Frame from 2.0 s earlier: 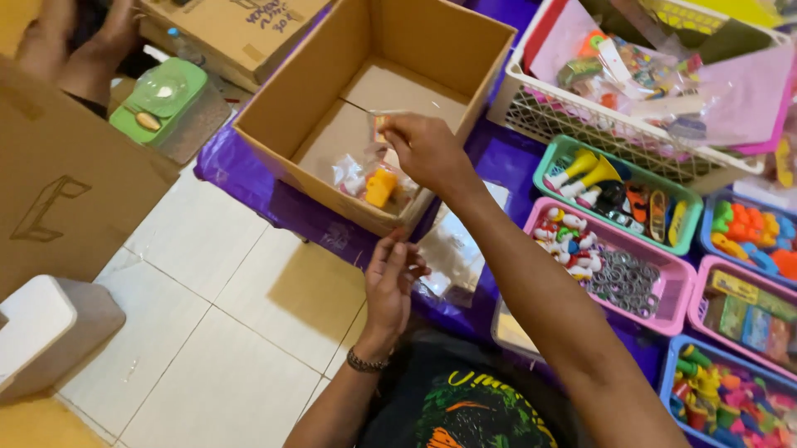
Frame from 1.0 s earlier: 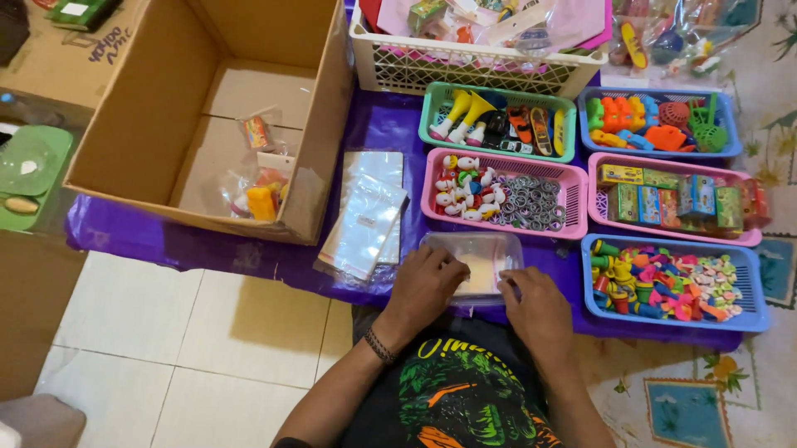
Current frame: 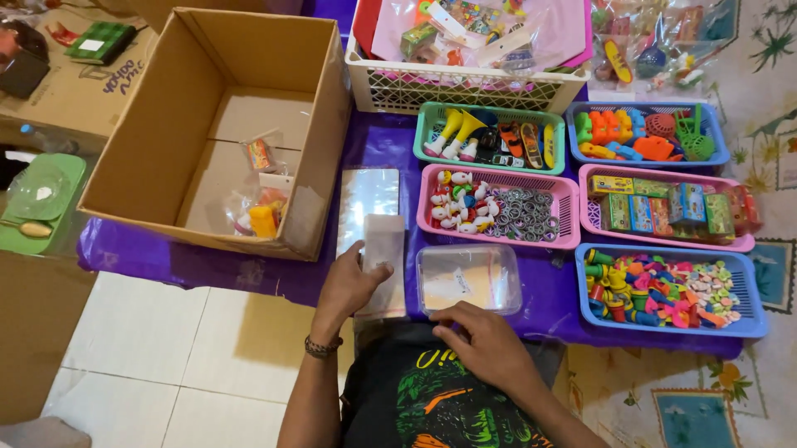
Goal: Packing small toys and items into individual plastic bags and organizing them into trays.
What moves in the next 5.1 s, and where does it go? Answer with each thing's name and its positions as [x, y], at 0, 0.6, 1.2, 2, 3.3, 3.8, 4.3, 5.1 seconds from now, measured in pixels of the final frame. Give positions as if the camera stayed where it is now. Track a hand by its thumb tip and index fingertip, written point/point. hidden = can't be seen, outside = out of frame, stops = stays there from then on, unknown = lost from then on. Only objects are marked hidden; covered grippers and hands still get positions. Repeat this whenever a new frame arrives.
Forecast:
stack of small clear plastic bags: [382, 265] [381, 257] [403, 268] [401, 271] [404, 261] [409, 262] [415, 264] [448, 308]
left hand: [390, 266]/[361, 240] [382, 247]/[376, 235] [407, 268]/[408, 250] [409, 271]/[410, 246] [412, 263]/[402, 245] [412, 264]/[407, 245] [434, 272]/[441, 263] [460, 308]/[455, 234]
right hand: [435, 330]/[431, 321] [447, 306]/[443, 295] [452, 306]/[461, 287] [456, 298]/[458, 293] [463, 288]/[465, 294] [462, 288]/[466, 285] [473, 284]/[477, 277] [468, 249]/[468, 246]

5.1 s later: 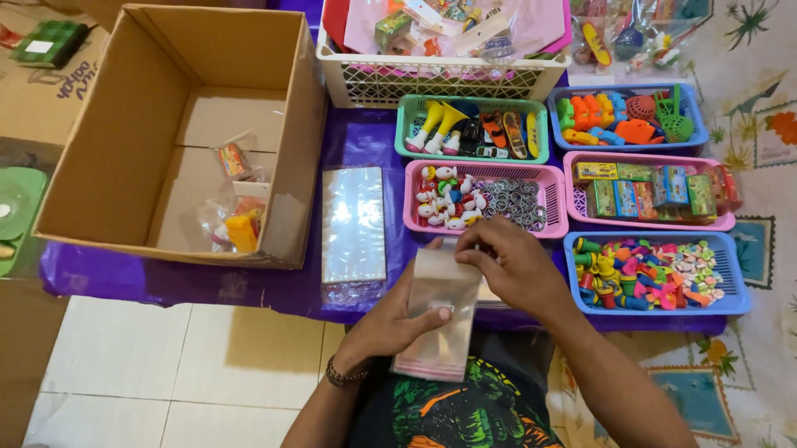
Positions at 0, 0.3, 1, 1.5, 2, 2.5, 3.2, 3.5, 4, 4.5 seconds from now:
stack of small clear plastic bags: [440, 312] [438, 314] [418, 301] [365, 245] [359, 243] stops
clear plastic bag with white header: hidden hidden [632, 189] [537, 263] [464, 261] [491, 252] [488, 229] [496, 235] [495, 245] [506, 247]
left hand: [452, 314]/[442, 237] [440, 299]/[445, 254] [431, 286]/[432, 237] [377, 239]/[344, 211] [448, 250]/[446, 247] [454, 239]/[467, 247] [490, 232]/[492, 211] [502, 239]/[508, 216] [511, 253]/[516, 222] [520, 262]/[531, 235]
right hand: [456, 252]/[455, 249] [455, 263]/[459, 237] [643, 202]/[639, 197] [548, 252]/[549, 248] [493, 309]/[487, 279] [540, 261]/[531, 271] [558, 282]/[568, 254] [538, 268]/[531, 263] [537, 271]/[532, 270] [531, 299]/[535, 270]

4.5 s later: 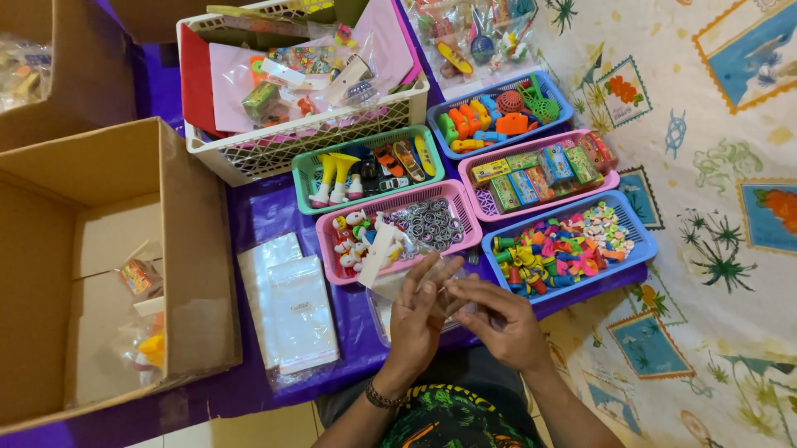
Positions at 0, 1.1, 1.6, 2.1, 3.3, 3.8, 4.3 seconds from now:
clear plastic bag with white header: [418, 274] [425, 248] [476, 207] [493, 173] [486, 180] [481, 183] [480, 182]
green toy scoop net: [545, 108] [545, 108] [545, 108] [545, 108] [556, 94] [555, 83] [571, 82]
left hand: [432, 287]/[439, 254] [401, 235]/[423, 219] [462, 185]/[468, 164] [472, 149]/[474, 132] [466, 155]/[465, 142] [460, 160]/[458, 147] [458, 160]/[458, 147]
right hand: [457, 316]/[451, 287] [482, 320]/[485, 253] [534, 267]/[544, 206] [544, 216]/[557, 164] [554, 101]/[563, 83] [539, 95]/[561, 60] [555, 82]/[571, 72]

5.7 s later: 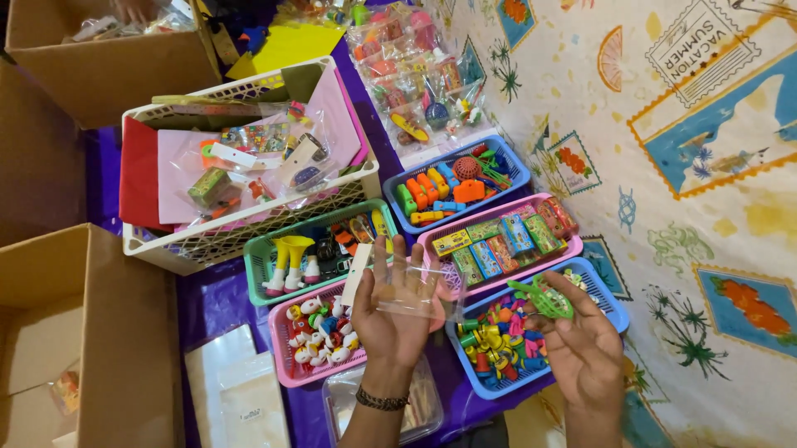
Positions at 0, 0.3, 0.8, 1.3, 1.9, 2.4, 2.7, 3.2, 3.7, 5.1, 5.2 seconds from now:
clear plastic bag with white header: [403, 287] [414, 291] [398, 289] [434, 285] [436, 283] [432, 282] [430, 290] [409, 303] [405, 302] [391, 298] [391, 299]
green toy scoop net: [548, 300] [550, 303] [524, 320] [487, 309] [463, 295] [454, 295] [454, 301] [432, 313] [427, 313] [408, 309] [408, 310]
left hand: [368, 269]/[380, 241] [368, 267]/[393, 242] [370, 273]/[381, 231] [448, 279]/[458, 254] [446, 278]/[452, 260] [448, 280]/[451, 261] [442, 288]/[435, 251] [403, 287]/[404, 258] [393, 281]/[400, 260] [367, 277]/[381, 264] [366, 278]/[380, 263]
right hand: [566, 323]/[555, 277] [552, 331]/[567, 287] [516, 358]/[546, 303] [484, 335]/[507, 299] [495, 310]/[495, 294] [479, 301]/[481, 294] [481, 299]/[481, 295] [463, 315]/[464, 314] [475, 324]/[455, 315] [545, 228]/[539, 218] [544, 209]/[537, 200]

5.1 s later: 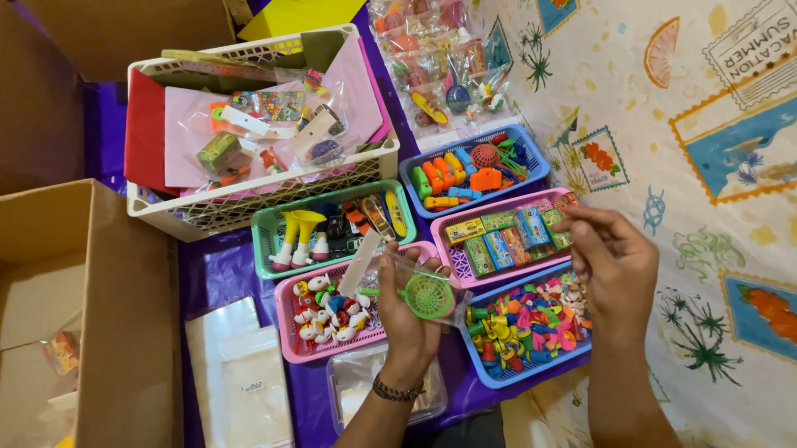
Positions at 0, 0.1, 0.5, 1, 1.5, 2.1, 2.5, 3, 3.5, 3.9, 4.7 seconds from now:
small dark blue toy fish: hidden hidden hidden [515, 170] [517, 188] [443, 300] [432, 300] [431, 301] [428, 300] [423, 297] [423, 296]
left hand: [384, 260]/[397, 247] [383, 260]/[397, 246] [382, 256]/[405, 240] [381, 253]/[410, 237] [379, 253]/[407, 237] [377, 274]/[397, 246] [375, 271]/[395, 248] [371, 269]/[395, 243] [361, 268]/[391, 240] [356, 263]/[385, 237] [359, 260]/[387, 235]
right hand: [574, 223]/[567, 212] [575, 203]/[567, 194] [517, 163]/[518, 157] [518, 172]/[518, 169] [523, 198]/[523, 184] [456, 314]/[462, 307] [467, 313]/[444, 296] [490, 309]/[459, 296] [532, 190]/[530, 185] [525, 194]/[514, 198] [526, 187]/[522, 177]

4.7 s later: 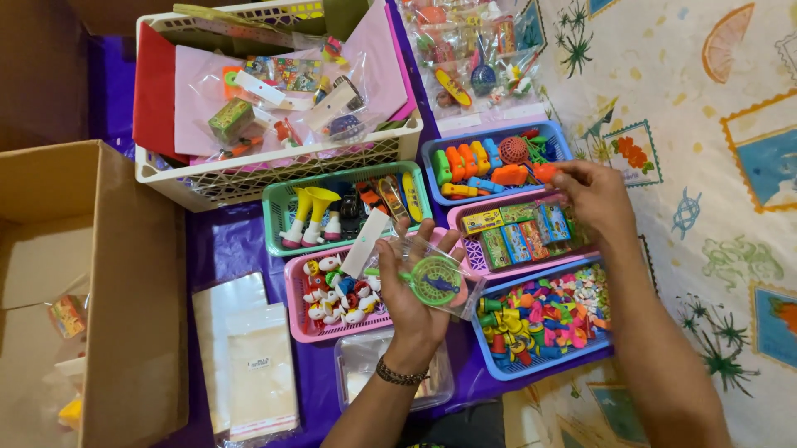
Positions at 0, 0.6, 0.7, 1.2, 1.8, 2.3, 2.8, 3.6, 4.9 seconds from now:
clear plastic bag with white header: [415, 268] [419, 272] [420, 273] [412, 272] [450, 285] [463, 361] [453, 373] [466, 399] [457, 387]
green toy scoop net: [436, 280] [445, 286] [446, 288] [437, 283] [486, 290] [475, 354] [461, 357] [468, 371] [454, 362]
small dark blue toy fish: [440, 285] [449, 288] [446, 286] hidden hidden hidden hidden [455, 366] hidden
small orange toy fish: [547, 173] [480, 294] [471, 287] [439, 287] [488, 296] [474, 358] [467, 355] [468, 366] [457, 356]
left hand: [376, 244]/[406, 219] [395, 253]/[414, 225] [397, 254]/[415, 225] [385, 249]/[401, 223] [381, 311]/[424, 257] [458, 353]/[455, 313] [446, 349]/[435, 334] [446, 369]/[438, 315] [433, 341]/[436, 324]
right hand: [553, 178]/[549, 167] [491, 305]/[508, 280] [484, 297]/[496, 292] [490, 297]/[485, 285] [531, 260]/[528, 255] [468, 301]/[473, 304] [494, 338]/[495, 328] [503, 339]/[501, 338] [484, 329]/[482, 327]

